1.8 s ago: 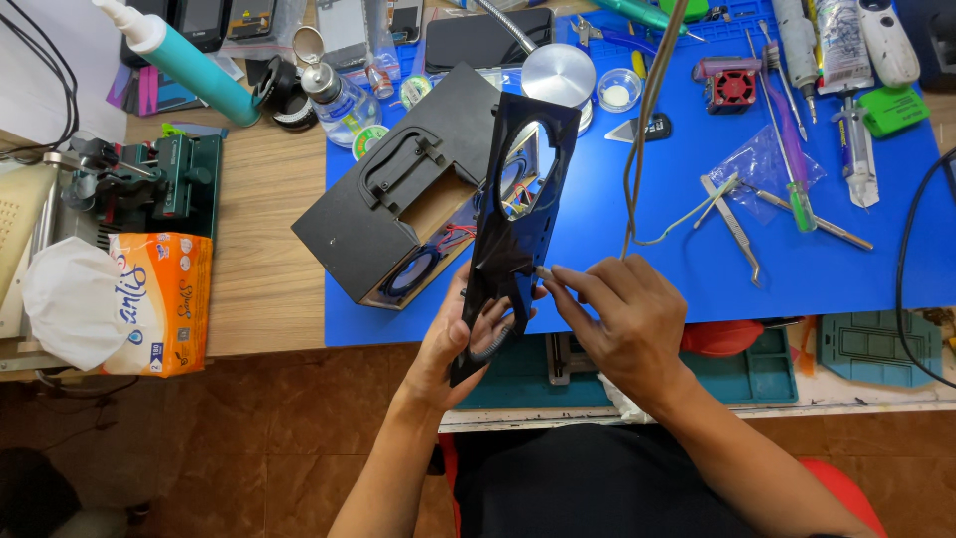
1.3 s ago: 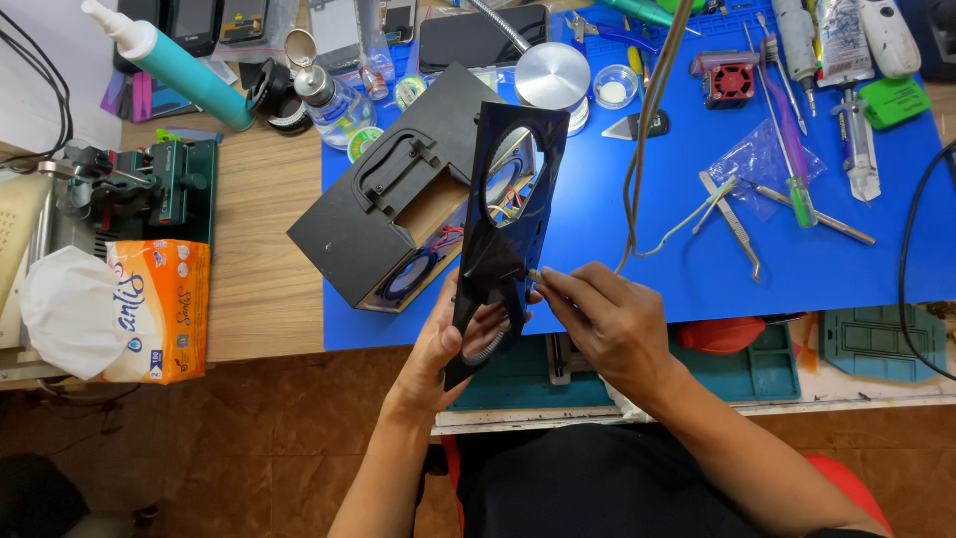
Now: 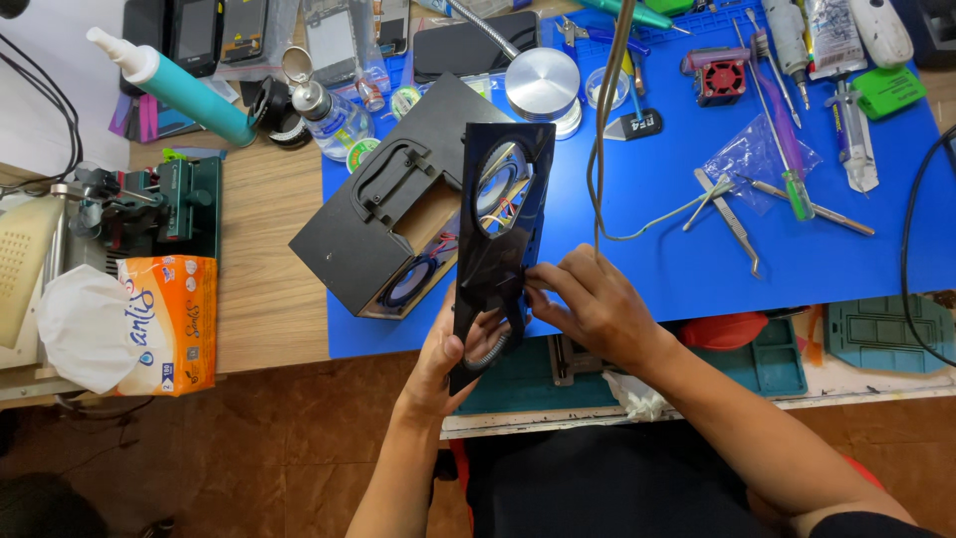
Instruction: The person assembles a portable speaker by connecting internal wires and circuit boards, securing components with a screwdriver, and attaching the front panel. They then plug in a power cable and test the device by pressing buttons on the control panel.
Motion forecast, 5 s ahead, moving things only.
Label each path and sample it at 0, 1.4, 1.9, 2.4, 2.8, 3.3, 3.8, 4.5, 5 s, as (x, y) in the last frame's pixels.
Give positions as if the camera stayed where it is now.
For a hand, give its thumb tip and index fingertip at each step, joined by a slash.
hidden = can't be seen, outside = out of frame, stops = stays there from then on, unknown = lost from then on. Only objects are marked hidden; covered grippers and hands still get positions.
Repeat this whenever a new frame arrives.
black speaker cabinet with handle: (394, 197) (394, 197) (394, 197) (394, 197) (378, 200) (412, 202) (429, 206) (435, 218) (437, 221)
black speaker front panel: (497, 254) (455, 269) (488, 254) (466, 245) (474, 241) (551, 270) (540, 261) (506, 247) (511, 251)
left hand: (452, 351)/(487, 270) (430, 437)/(446, 440) (358, 275)/(341, 238) (420, 236)/(392, 177) (423, 311)/(370, 181) (471, 311)/(407, 204) (509, 282)/(497, 240) (451, 217)/(459, 171) (485, 250)/(460, 177)
right hand: (534, 288)/(534, 282) (503, 267)/(449, 277) (511, 285)/(485, 228) (469, 303)/(488, 205) (494, 265)/(498, 200) (547, 301)/(563, 209) (537, 299)/(546, 205) (493, 292)/(506, 209) (500, 293)/(517, 207)

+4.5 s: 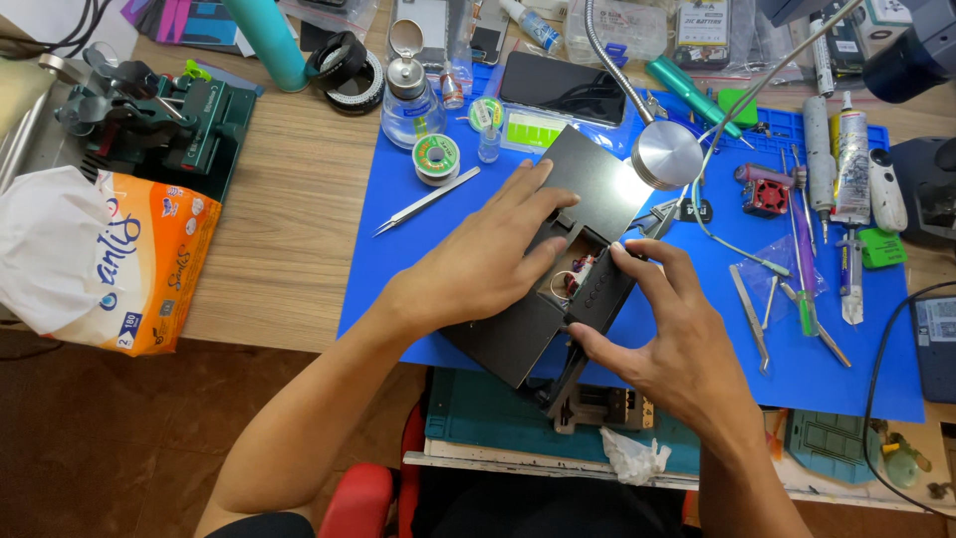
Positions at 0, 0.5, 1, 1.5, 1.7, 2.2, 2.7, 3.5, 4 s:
black speaker cabinet with handle: (550, 251) (545, 254) (549, 254) (550, 251) (550, 252) (554, 254) (555, 256) (571, 257) (565, 247)
black speaker front panel: (602, 299) (604, 304) (604, 303) (597, 298) (597, 293) (605, 291) (608, 296) (682, 271) (693, 283)
left hand: (562, 254)/(576, 210) (581, 296)/(574, 216) (571, 265)/(574, 219) (586, 298)/(593, 226) (585, 303)/(583, 265) (592, 301)/(579, 262) (585, 278)/(528, 192) (538, 356)/(490, 285) (545, 327)/(478, 248)
right hand: (578, 339)/(609, 262) (583, 341)/(618, 263) (585, 343)/(617, 264) (577, 341)/(605, 263) (575, 364)/(615, 245) (608, 335)/(661, 241) (610, 287)/(639, 239) (607, 390)/(671, 229) (635, 354)/(696, 214)

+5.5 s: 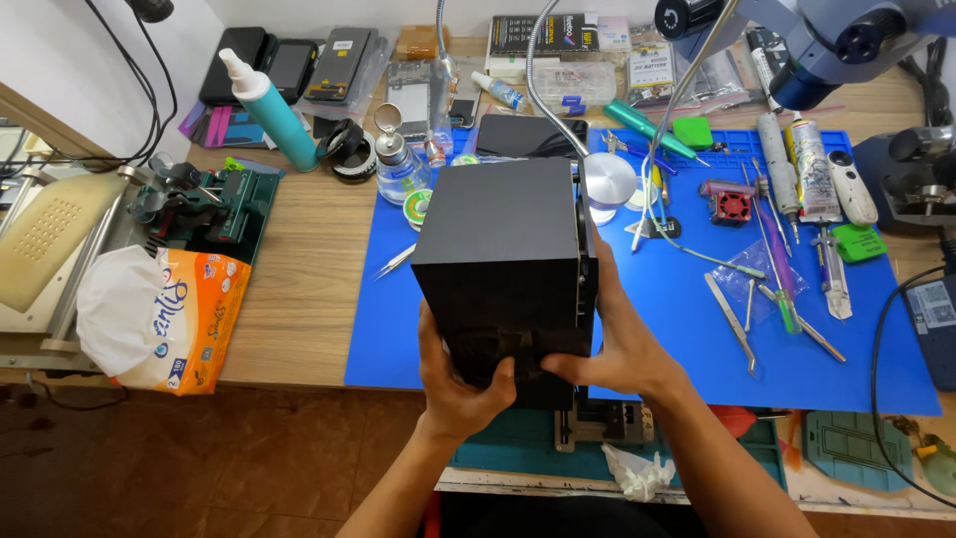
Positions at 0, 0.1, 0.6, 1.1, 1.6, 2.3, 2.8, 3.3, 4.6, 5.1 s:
black speaker cabinet with handle: (497, 272) (501, 273) (511, 258) (523, 254) (512, 282) (517, 321) (498, 318) (463, 331) (597, 352) (598, 327)
black speaker front panel: (584, 284) (586, 284) (587, 268) (599, 261) (610, 290) (612, 319) (592, 314) (491, 269) (606, 304) (601, 299)
left hand: (507, 362)/(427, 287) (513, 361)/(432, 283) (518, 333)/(465, 243) (517, 340)/(466, 245) (515, 381)/(468, 295) (461, 401)/(440, 237) (453, 418)/(420, 232) (288, 325)/(343, 258) (641, 376)/(633, 249) (631, 374)/(632, 261)
right hand: (547, 376)/(579, 228) (542, 372)/(578, 223) (560, 311)/(584, 200) (545, 353)/(591, 232) (616, 358)/(615, 219) (614, 422)/(608, 228) (583, 446)/(597, 220) (653, 379)/(627, 204) (673, 376)/(669, 250) (676, 379)/(659, 254)

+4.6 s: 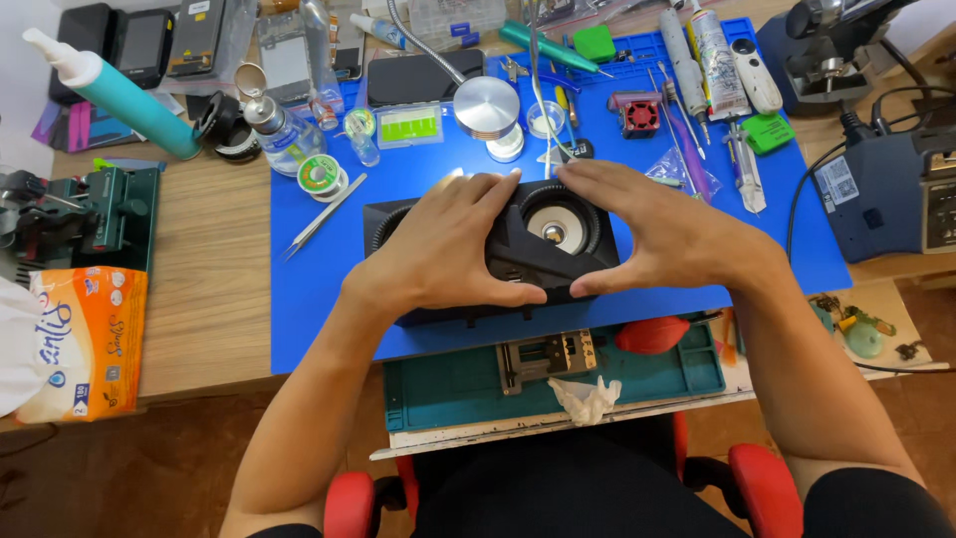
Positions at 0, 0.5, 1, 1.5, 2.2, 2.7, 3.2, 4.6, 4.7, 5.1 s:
black speaker cabinet with handle: (493, 293) (489, 267) (489, 267) (489, 267) (486, 285) (490, 298) (496, 298) (499, 286) stops
black speaker front panel: (500, 242) (496, 238) (496, 237) (496, 237) (497, 241) (476, 255) (486, 261) (497, 245) stops
left hand: (545, 309)/(521, 179) (540, 308)/(523, 193) (541, 307)/(525, 189) (540, 308)/(524, 191) (542, 314)/(522, 180) (476, 321)/(455, 199) (480, 324)/(413, 162) (413, 341)/(341, 212) (413, 341)/(343, 210) (409, 352)/(346, 219)
right hand: (578, 302)/(558, 174) (583, 304)/(552, 180) (600, 273)/(559, 167) (678, 16)/(622, 81) (589, 172)/(587, 230) (480, 236)/(523, 273) (436, 167)/(479, 202) (280, 280)/(346, 281) (291, 286)/(353, 295) (325, 251)/(384, 273)

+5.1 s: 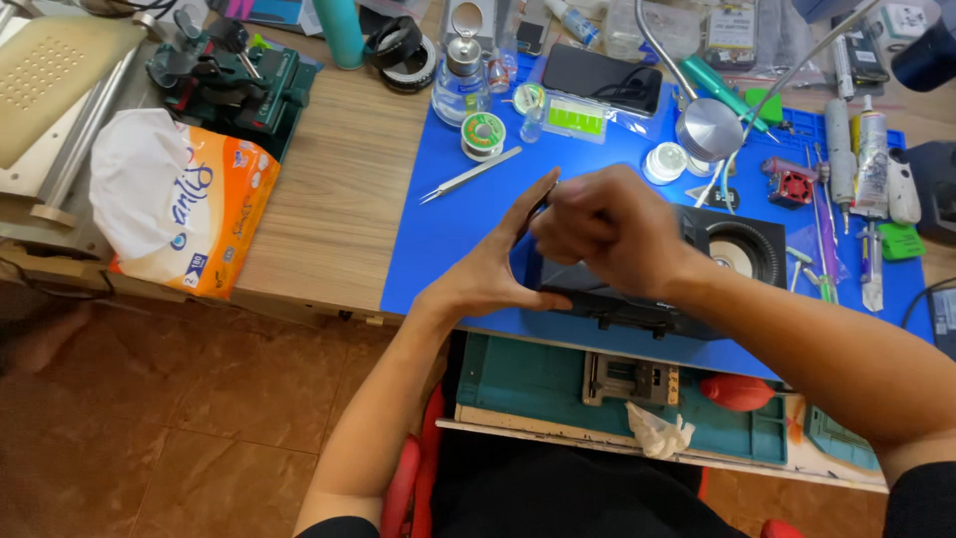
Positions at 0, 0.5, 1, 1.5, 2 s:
left hand: (570, 325)/(551, 176) (614, 293)/(644, 238) (715, 312)/(723, 190) (724, 311)/(711, 211) (722, 311)/(702, 216)
right hand: (588, 200)/(624, 241) (849, 212)/(842, 265) (813, 243)/(826, 285) (877, 199)/(898, 254) (850, 138)/(864, 186)

